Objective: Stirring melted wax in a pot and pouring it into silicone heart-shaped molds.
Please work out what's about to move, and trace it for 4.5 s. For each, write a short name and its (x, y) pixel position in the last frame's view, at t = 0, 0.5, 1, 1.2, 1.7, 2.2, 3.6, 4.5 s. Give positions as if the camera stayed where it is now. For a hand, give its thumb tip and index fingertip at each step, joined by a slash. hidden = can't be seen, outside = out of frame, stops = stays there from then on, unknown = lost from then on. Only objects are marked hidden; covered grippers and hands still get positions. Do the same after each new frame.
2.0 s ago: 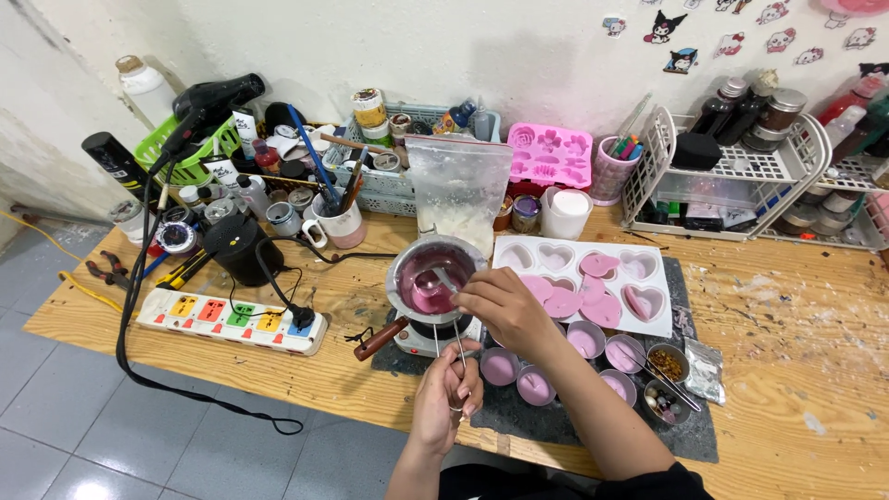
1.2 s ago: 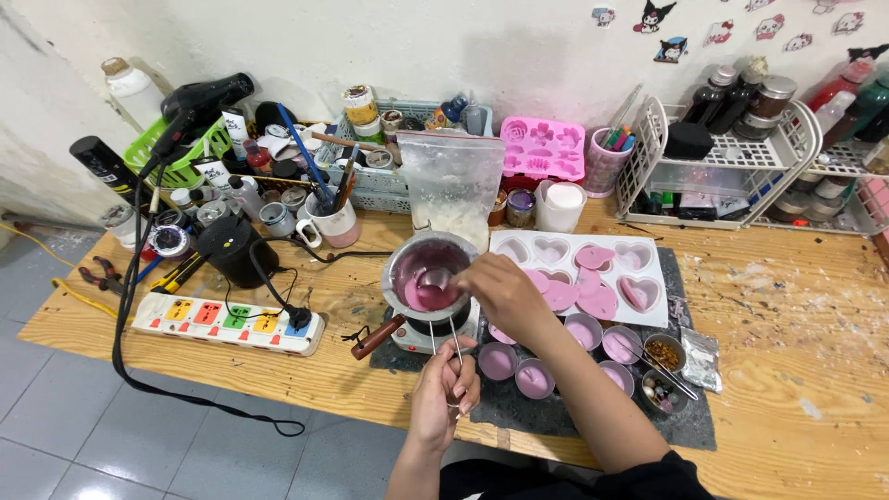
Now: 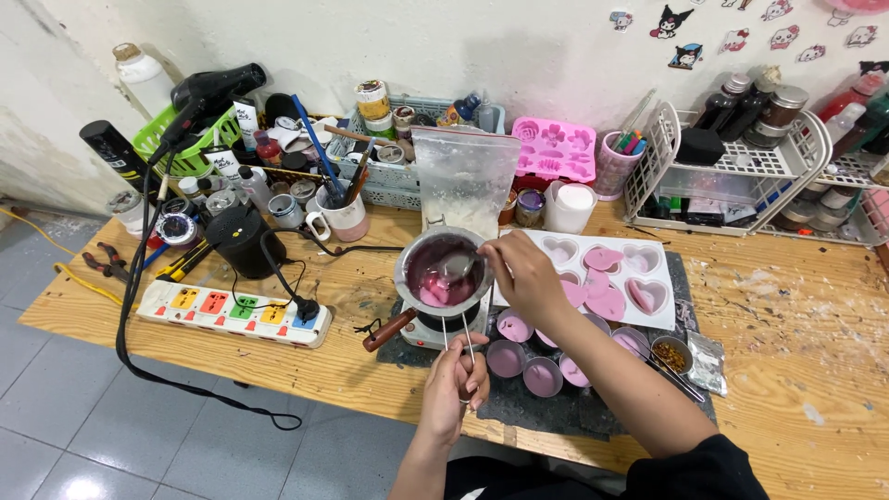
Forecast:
left hand: (453, 341)/(485, 344) (448, 343)/(482, 344) (441, 342)/(475, 345) (433, 338)/(466, 347) (399, 337)/(420, 334) (394, 337)/(413, 326) (399, 339)/(415, 324) (402, 341)/(418, 327)
right hand: (487, 252)/(485, 251) (485, 287)/(475, 274) (481, 294)/(474, 283) (483, 263)/(489, 263) (498, 279)/(493, 270) (478, 291)/(468, 281) (482, 283)/(475, 271) (499, 280)/(484, 268)

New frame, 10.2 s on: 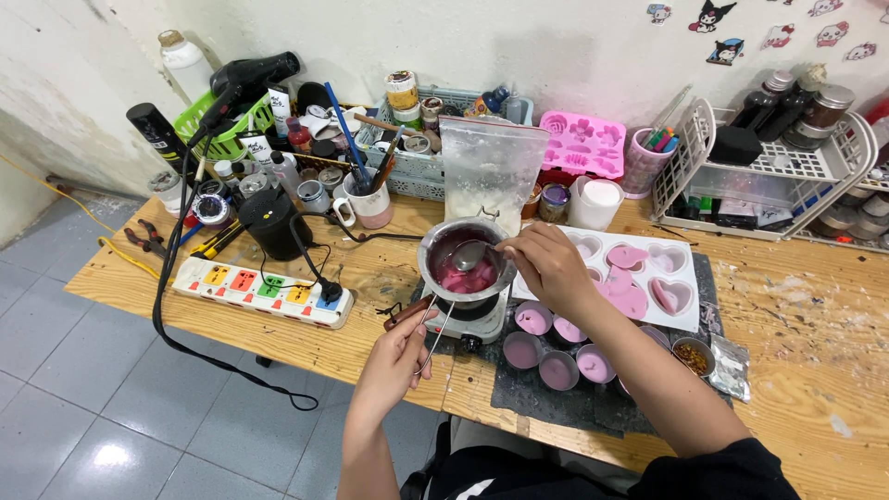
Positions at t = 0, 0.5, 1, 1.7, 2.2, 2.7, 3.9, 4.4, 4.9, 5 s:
metal spoon: (474, 254) (484, 253) (502, 265) stops
metal tweezers: hidden (697, 365) (697, 365) (690, 355) (493, 244) (465, 236) (500, 230) (548, 226) (713, 255) (759, 268)
right hand: (506, 253)/(502, 247) (513, 265)/(513, 246) (685, 310)/(695, 287) (693, 350)/(703, 342) (515, 248)/(501, 236) (478, 257)/(486, 253) (531, 225)/(535, 227) (574, 223)/(574, 226) (729, 264)/(735, 261) (767, 274)/(775, 270)

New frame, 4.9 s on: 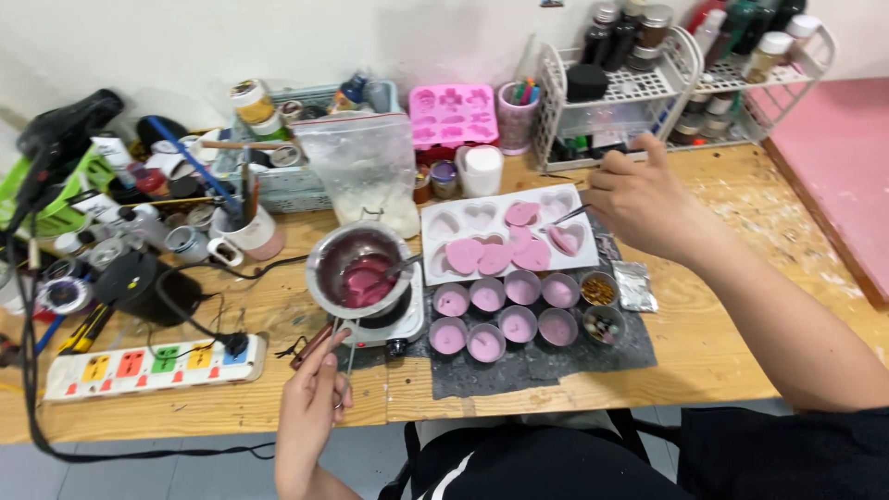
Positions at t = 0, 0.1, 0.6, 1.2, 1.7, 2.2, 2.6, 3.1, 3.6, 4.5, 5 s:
metal tweezers: (571, 214) (612, 214) (625, 215) (642, 221) (610, 220) (536, 212) (537, 195) (389, 268) (382, 277) (489, 311) (460, 329)
pink wax heart: (522, 212) (522, 212) (522, 212) (522, 212) (522, 212) (520, 213) (518, 194) (379, 271) (367, 287) (357, 286) (357, 286)
left hand: (335, 358)/(345, 334) (334, 357)/(344, 333) (332, 358)/(340, 333) (332, 356)/(340, 333) (332, 356)/(340, 332) (334, 359)/(342, 336) (336, 362)/(346, 338) (333, 363)/(348, 341) (332, 364)/(346, 341) (336, 372)/(345, 345) (340, 375)/(352, 349)
right hand: (594, 213)/(598, 209) (627, 212)/(634, 207) (639, 212)/(641, 213) (651, 228)/(657, 222) (618, 228)/(624, 221) (559, 219)/(552, 211) (556, 197)/(558, 196) (428, 262)/(407, 255) (426, 262)/(409, 262) (509, 320)/(508, 307) (459, 297)/(453, 258)

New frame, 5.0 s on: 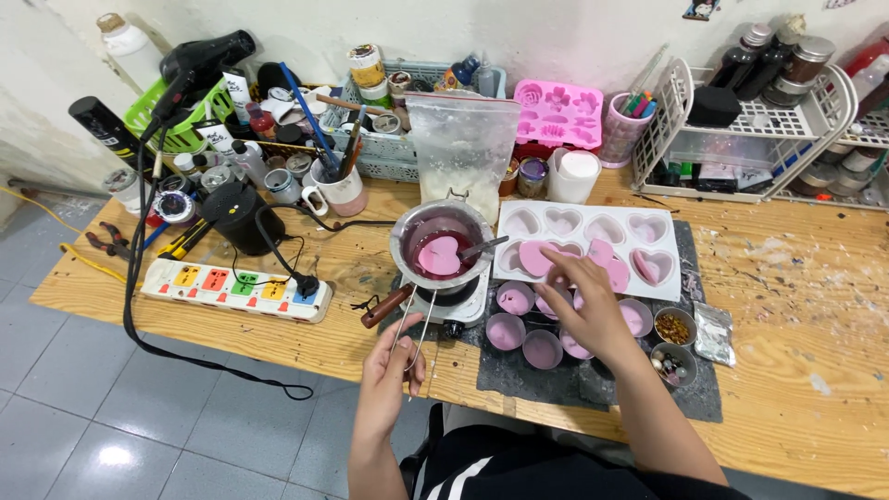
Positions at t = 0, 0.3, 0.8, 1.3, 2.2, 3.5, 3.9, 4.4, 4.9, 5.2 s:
metal spoon: (481, 249) (473, 253) (456, 231) (456, 239) (445, 242) (445, 249) (450, 240) (442, 247) stops
pink wax heart: (439, 256) (439, 256) (435, 261) (437, 260) (432, 261) (437, 262) (432, 258) (431, 260) (429, 260) (421, 256)
right hand: (538, 292)/(541, 252) (481, 251)/(474, 239) (472, 247)/(465, 235) (474, 260)/(466, 249) (466, 277)/(452, 261) (465, 274)/(455, 263) (467, 233)/(466, 226) (469, 268)/(458, 259) (466, 267)/(455, 257) (467, 259)/(456, 250)

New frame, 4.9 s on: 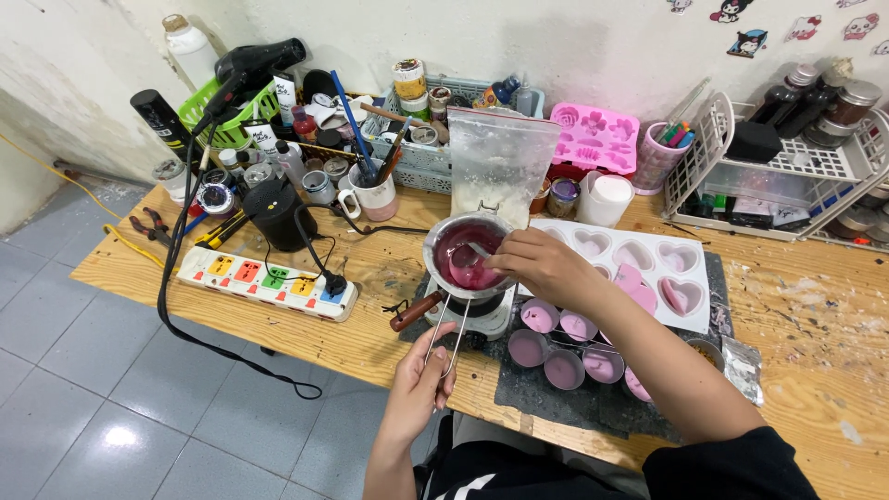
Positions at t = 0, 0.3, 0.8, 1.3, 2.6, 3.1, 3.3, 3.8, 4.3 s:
metal spoon: (472, 253) (477, 250) (492, 257) (498, 256) (489, 240) (486, 275) (485, 280) (504, 279) (504, 279)
pink wax heart: (464, 267) (456, 262) (456, 264) (472, 261) (473, 269) (471, 261) (474, 261) stops
right hand: (501, 277)/(491, 266) (501, 269)/(492, 259) (510, 244)/(505, 246) (532, 224)/(519, 234) (519, 253)/(512, 242) (516, 304)/(493, 287) (508, 320)/(484, 300) (571, 302)/(571, 273) (598, 352)/(602, 337)

